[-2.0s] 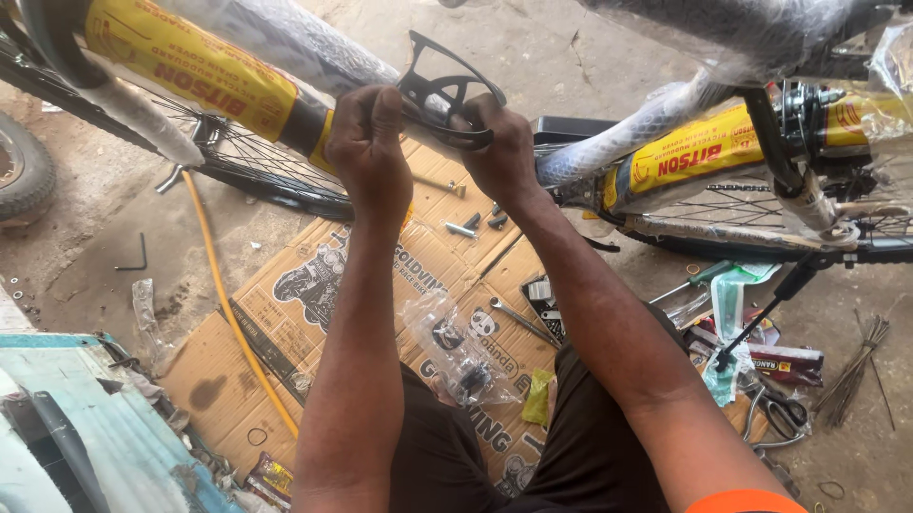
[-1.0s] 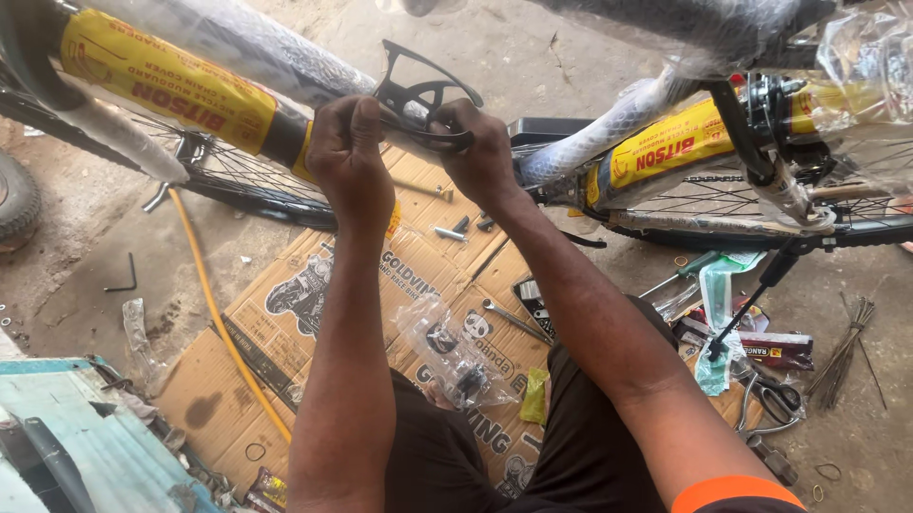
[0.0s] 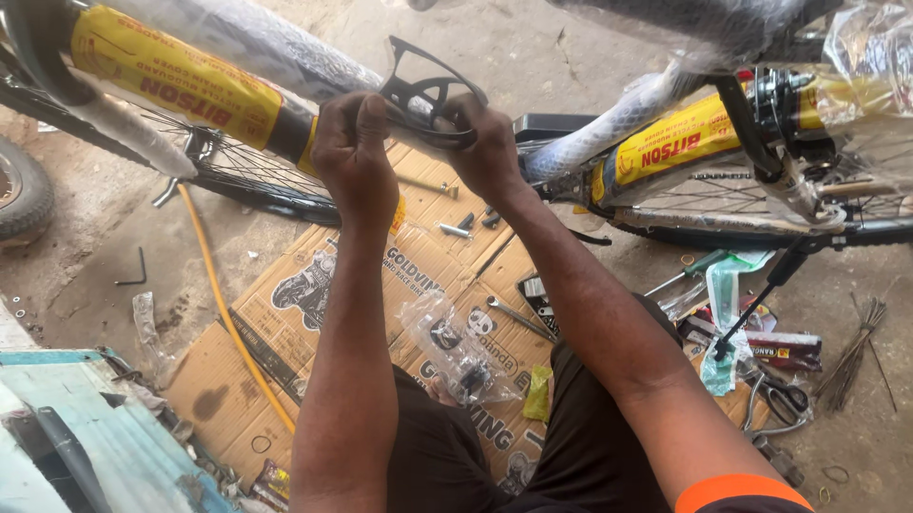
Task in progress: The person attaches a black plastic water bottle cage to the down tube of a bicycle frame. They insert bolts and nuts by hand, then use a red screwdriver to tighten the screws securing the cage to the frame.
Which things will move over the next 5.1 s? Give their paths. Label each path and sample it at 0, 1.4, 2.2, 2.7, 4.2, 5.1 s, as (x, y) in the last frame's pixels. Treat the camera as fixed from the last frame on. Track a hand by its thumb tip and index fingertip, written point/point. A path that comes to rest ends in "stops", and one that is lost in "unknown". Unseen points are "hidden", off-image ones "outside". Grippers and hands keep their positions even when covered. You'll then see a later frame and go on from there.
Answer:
black plastic bottle cage: (429, 97) (462, 139) stops
small silver bolt: hidden hidden hidden (519, 202) (512, 168) hidden
left hand: (376, 101)/(379, 105) (509, 208)/(502, 191) (493, 205)/(490, 205) (480, 183)/(477, 185) (477, 173)/(479, 176) (502, 211)/(495, 210)
right hand: (434, 120)/(448, 115) (524, 184)/(501, 169) (518, 192)/(497, 184) (529, 203)/(510, 168) (540, 172)/(520, 159) (535, 134)/(531, 128)

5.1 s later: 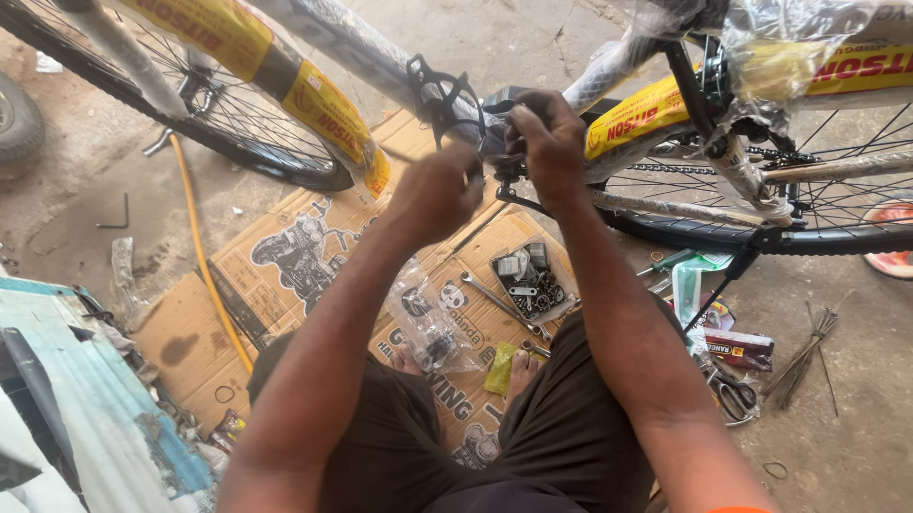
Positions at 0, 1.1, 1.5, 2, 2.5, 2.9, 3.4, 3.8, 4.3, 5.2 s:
black plastic bottle cage: (445, 100) (386, 106) (394, 119) (392, 108) (403, 111) (406, 117) (430, 119) (453, 111) (428, 53) (414, 61)
left hand: (477, 178)/(471, 177) (400, 193)/(393, 197) (418, 209)/(411, 194) (394, 124)/(404, 114) (385, 96)/(410, 101) (397, 101)/(410, 98) (408, 110)/(422, 121) (460, 137)/(464, 145) (429, 111)/(427, 98) (454, 102)/(454, 115)
right hand: (516, 108)/(513, 103) (459, 116)/(454, 111) (462, 110)/(460, 108) (466, 114)/(470, 119) (463, 106)/(473, 113) (458, 108)/(469, 118) (454, 106)/(480, 122) (463, 107)/(471, 111) stops

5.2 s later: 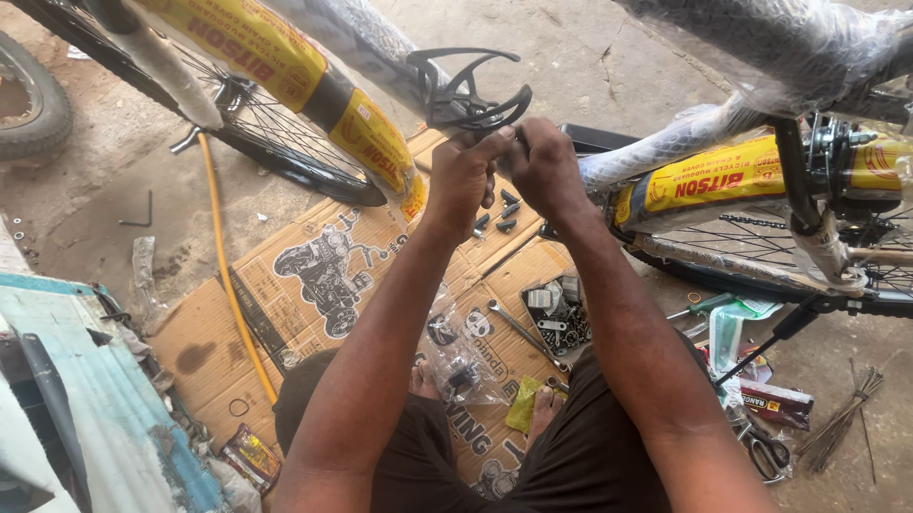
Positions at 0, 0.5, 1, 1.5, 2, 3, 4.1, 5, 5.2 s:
black plastic bottle cage: (468, 93) (464, 105) (465, 103) (467, 101) (468, 101) (466, 102) (464, 107) (470, 112) (472, 112)
right hand: (510, 138)/(519, 146) (513, 129)/(523, 145) (506, 130)/(518, 139) (513, 124)/(517, 136) (516, 138)/(521, 146) (497, 142)/(506, 139) (499, 127)/(505, 124) (508, 134)/(516, 144) (515, 125)/(510, 150)

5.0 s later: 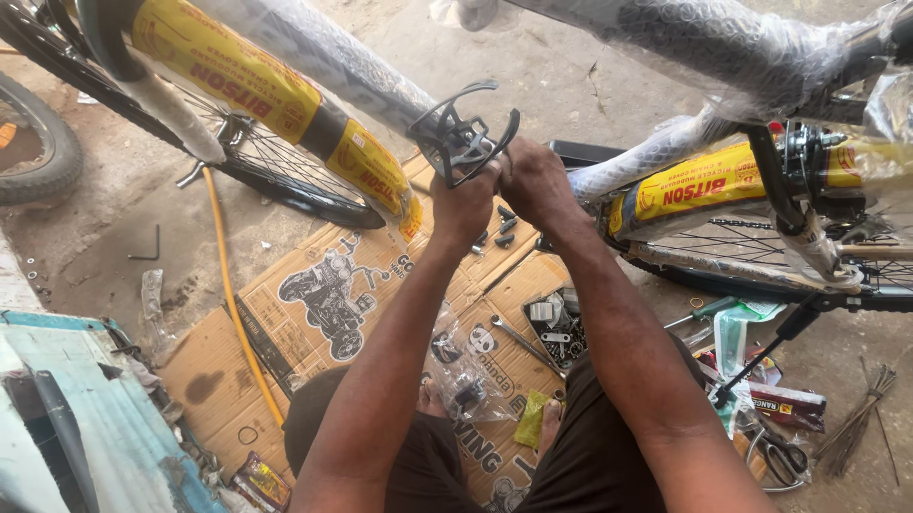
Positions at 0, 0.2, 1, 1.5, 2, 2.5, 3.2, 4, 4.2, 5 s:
black plastic bottle cage: (462, 134) (463, 134) (450, 134) (451, 127) (449, 130) (448, 130) (428, 172) (474, 207) stops
left hand: (493, 161)/(498, 168) (493, 162)/(499, 167) (492, 156)/(500, 160) (482, 154)/(490, 162) (481, 156)/(490, 157) (480, 158)/(484, 157) (510, 181)/(511, 173) (608, 223)/(620, 218) (583, 233)/(602, 221) (545, 272)/(553, 261)
right hand: (500, 152)/(509, 161) (507, 144)/(503, 168) (505, 152)/(511, 168) (501, 159)/(502, 156) (506, 156)/(512, 165) (540, 147)/(533, 132) (532, 186)/(528, 181) (646, 231)/(650, 241) (613, 294)/(600, 288) (575, 325)/(589, 322)

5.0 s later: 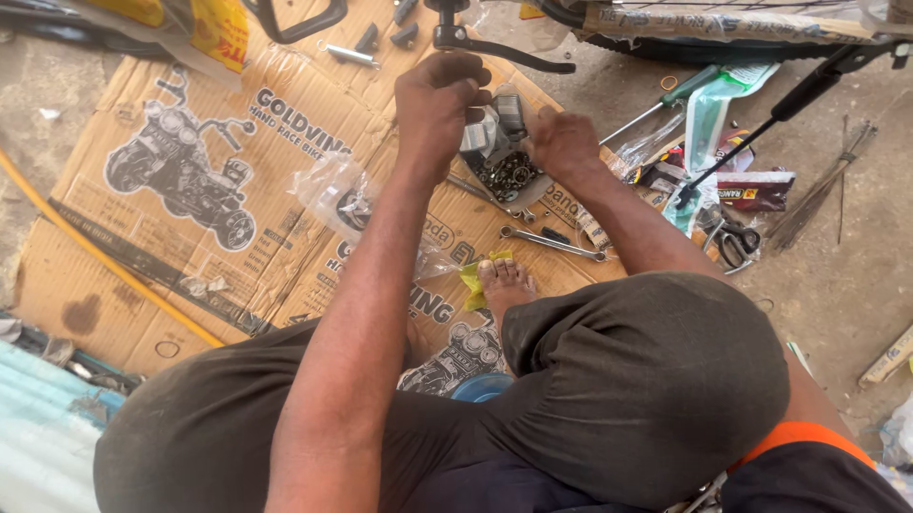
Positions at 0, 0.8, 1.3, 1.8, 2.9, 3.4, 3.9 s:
left hand: (470, 84)/(479, 64) (478, 119)/(477, 103) (480, 134)/(483, 119) (476, 133)/(476, 116) (469, 136)/(470, 120) (448, 125)/(455, 111) (463, 143)/(468, 135)
right hand: (521, 143)/(538, 135) (515, 144)/(530, 143) (508, 188)/(483, 183) (517, 194)/(509, 191) (499, 184)/(505, 182) (500, 194)/(499, 185) (503, 180)/(507, 175)

